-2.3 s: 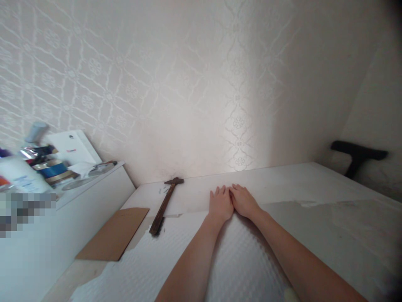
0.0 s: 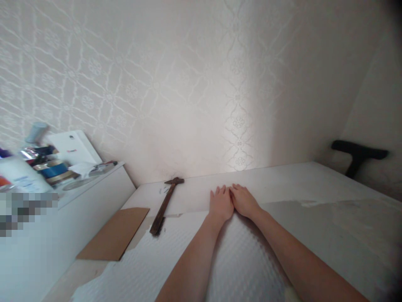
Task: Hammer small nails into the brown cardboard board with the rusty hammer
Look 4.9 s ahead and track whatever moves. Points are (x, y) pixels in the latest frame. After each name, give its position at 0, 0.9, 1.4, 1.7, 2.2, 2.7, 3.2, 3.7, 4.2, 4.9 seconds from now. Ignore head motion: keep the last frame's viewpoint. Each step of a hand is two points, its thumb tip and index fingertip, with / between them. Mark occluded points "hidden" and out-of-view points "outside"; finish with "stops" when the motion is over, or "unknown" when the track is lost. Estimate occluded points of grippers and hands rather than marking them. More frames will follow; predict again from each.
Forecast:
brown cardboard board: (116, 233) (116, 233) (116, 233) (116, 233) (116, 233) (116, 233) (116, 233) (116, 233) (105, 235) (211, 211)
right hand: (232, 194)/(228, 190) (232, 194)/(228, 190) (232, 194)/(228, 190) (232, 194)/(228, 190) (232, 195)/(228, 190) (232, 194)/(228, 190) (234, 198)/(230, 193) (254, 218)/(249, 207) (257, 221)/(251, 212) (260, 212)/(254, 203)

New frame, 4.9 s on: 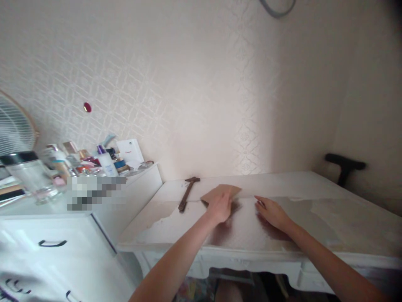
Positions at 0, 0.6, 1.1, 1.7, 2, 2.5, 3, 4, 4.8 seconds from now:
brown cardboard board: (221, 195) (240, 200) (243, 203) stops
small nail: hidden hidden hidden hidden hidden (190, 177) (227, 189) stops
left hand: (228, 200)/(227, 186) (226, 190)/(225, 193) (195, 181)/(195, 183) (180, 187)/(178, 188) (180, 188)/(179, 188) (189, 180)/(188, 180) (226, 191)/(228, 190) (227, 193)/(228, 193) (222, 187)/(222, 187)
right hand: (258, 203)/(255, 198) (243, 193)/(247, 190) (245, 195)/(247, 191) stops

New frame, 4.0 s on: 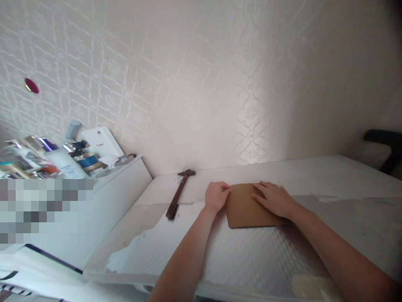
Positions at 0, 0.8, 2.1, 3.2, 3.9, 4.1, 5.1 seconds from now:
rusty hammer: (179, 191) (179, 191) (201, 164) (254, 177) (246, 183) stops
left hand: (229, 190)/(230, 189) (223, 183)/(223, 182) (197, 179)/(197, 172) (227, 192)/(226, 181) stops
right hand: (253, 194)/(253, 186) (253, 194)/(253, 186) (250, 184)/(246, 179) (264, 190)/(260, 188) (259, 197)/(252, 193) (259, 197)/(250, 192) (258, 197)/(249, 192)

